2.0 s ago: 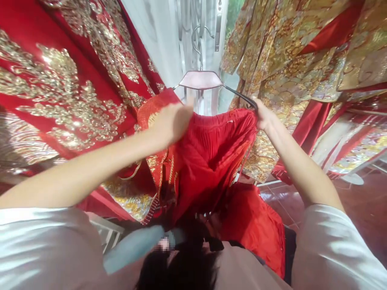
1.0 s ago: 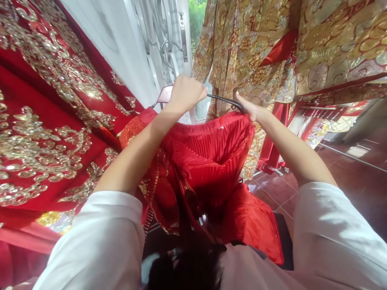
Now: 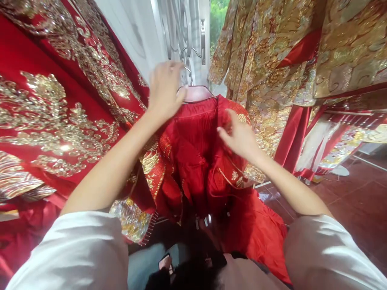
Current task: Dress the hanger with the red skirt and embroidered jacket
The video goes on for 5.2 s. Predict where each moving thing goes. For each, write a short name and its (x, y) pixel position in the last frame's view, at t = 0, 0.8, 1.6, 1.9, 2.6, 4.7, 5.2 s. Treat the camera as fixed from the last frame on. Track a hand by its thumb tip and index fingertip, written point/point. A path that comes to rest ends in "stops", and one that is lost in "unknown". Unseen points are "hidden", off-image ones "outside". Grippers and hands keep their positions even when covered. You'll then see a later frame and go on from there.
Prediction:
pink and black clothes hanger: (195, 94) (189, 92) (191, 93) (191, 93) (192, 93) (181, 94) (183, 93)
red pleated jacket with gold embroidery: (197, 149) (193, 149) (197, 147) (197, 149) (197, 153) (200, 152) (217, 152)
left hand: (191, 93)/(189, 75) (162, 106)/(148, 115) (165, 99)/(151, 112) (166, 88)/(158, 103) (154, 115)/(141, 126) (215, 92)/(213, 97) (214, 91)/(216, 97)
right hand: (219, 130)/(224, 115) (255, 150)/(255, 133) unknown

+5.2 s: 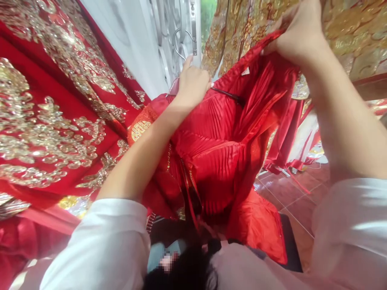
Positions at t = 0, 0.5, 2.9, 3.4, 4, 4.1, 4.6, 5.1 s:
pink and black clothes hanger: (177, 87) (193, 85) (188, 86) stops
red pleated jacket with gold embroidery: (215, 149) (192, 150) (196, 154) (198, 152) (194, 149) (195, 149) (196, 146) (196, 145)
left hand: (211, 84)/(213, 91) (193, 87)/(194, 71) (150, 97)/(147, 118) (160, 101)/(151, 110) (185, 181)/(185, 189) (194, 182)/(192, 179) (196, 193)/(199, 194) (196, 196)/(201, 200)
right hand: (258, 45)/(266, 50) (216, 128)/(218, 125) (233, 95)/(235, 108) (231, 92)/(241, 102) (221, 170)/(220, 173) (200, 175)/(203, 177) (198, 192)/(200, 199) (196, 193)/(199, 199)

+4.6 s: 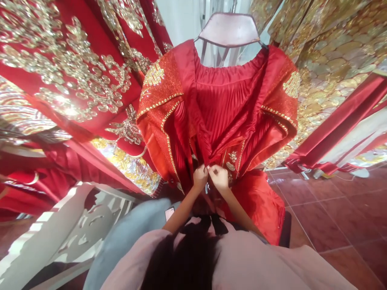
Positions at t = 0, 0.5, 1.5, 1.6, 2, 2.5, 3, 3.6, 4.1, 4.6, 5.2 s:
left hand: (206, 167)/(208, 169) (205, 170)/(209, 174) (209, 153)/(211, 155) (207, 154)/(210, 155) (211, 155)/(214, 158) (207, 159)/(210, 162) (208, 158)/(211, 162) (205, 152)/(208, 153) (235, 141)/(234, 134) (223, 141)/(223, 153) (221, 136)/(212, 147)
right hand: (209, 166)/(209, 173) (207, 166)/(208, 173) (217, 149)/(215, 157) (215, 149)/(215, 155) (220, 123)/(217, 128) (215, 133)/(210, 136) (216, 128)/(212, 137) (216, 163)/(213, 169) (228, 165)/(221, 166) (231, 135)/(223, 132) (245, 129)/(237, 136)

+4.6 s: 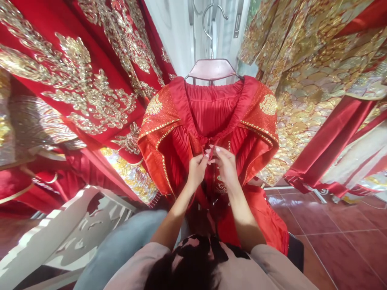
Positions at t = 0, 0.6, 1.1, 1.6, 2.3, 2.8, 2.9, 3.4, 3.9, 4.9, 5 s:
red pleated jacket with gold embroidery: (209, 139) (205, 139) (207, 145) (207, 149) (204, 147) stops
left hand: (209, 154)/(210, 165) (203, 149)/(196, 159) (169, 97)/(166, 103) (161, 94)/(152, 93) (213, 91)/(204, 107) (209, 106)/(203, 113) (207, 106)/(202, 112) (197, 98)/(197, 102) (190, 96)/(186, 103) (205, 105)/(205, 112) (203, 104)/(205, 107)
right hand: (214, 149)/(210, 146) (225, 144)/(220, 150) (284, 98)/(278, 107) (246, 80)/(247, 67) (210, 100)/(208, 102) (210, 104)/(207, 110) (212, 104)/(210, 108) (226, 89)/(229, 98) (225, 94)/(235, 101) (216, 121)/(219, 128) (214, 119)/(219, 125)

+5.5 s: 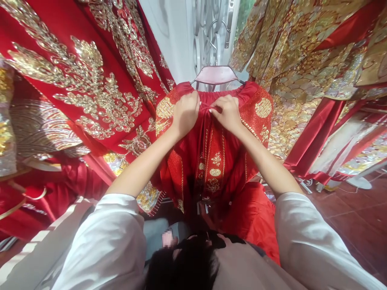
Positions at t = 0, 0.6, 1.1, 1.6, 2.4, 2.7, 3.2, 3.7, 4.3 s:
red pleated jacket with gold embroidery: (213, 145) (213, 144) (210, 143) (211, 143) (215, 144) (214, 142) (208, 135) (203, 129) (203, 129)
red satin garment piece: (253, 220) (253, 220) (253, 220) (253, 220) (253, 220) (253, 220) (253, 220) (262, 216) (262, 203)
left hand: (199, 101)/(201, 102) (201, 101)/(202, 107) (191, 90)/(189, 74) (177, 88)/(174, 99) (185, 92)/(177, 100) (181, 85)/(179, 103) (177, 95)/(171, 100) (245, 211)/(243, 206) (231, 195)/(233, 190)
right hand: (210, 109)/(210, 109) (212, 111)/(211, 111) (252, 94)/(256, 82) (273, 85)/(262, 100) (257, 89)/(257, 97) (260, 85)/(254, 98) (265, 88)/(249, 96) (257, 193)/(258, 185) (247, 201)/(252, 202)

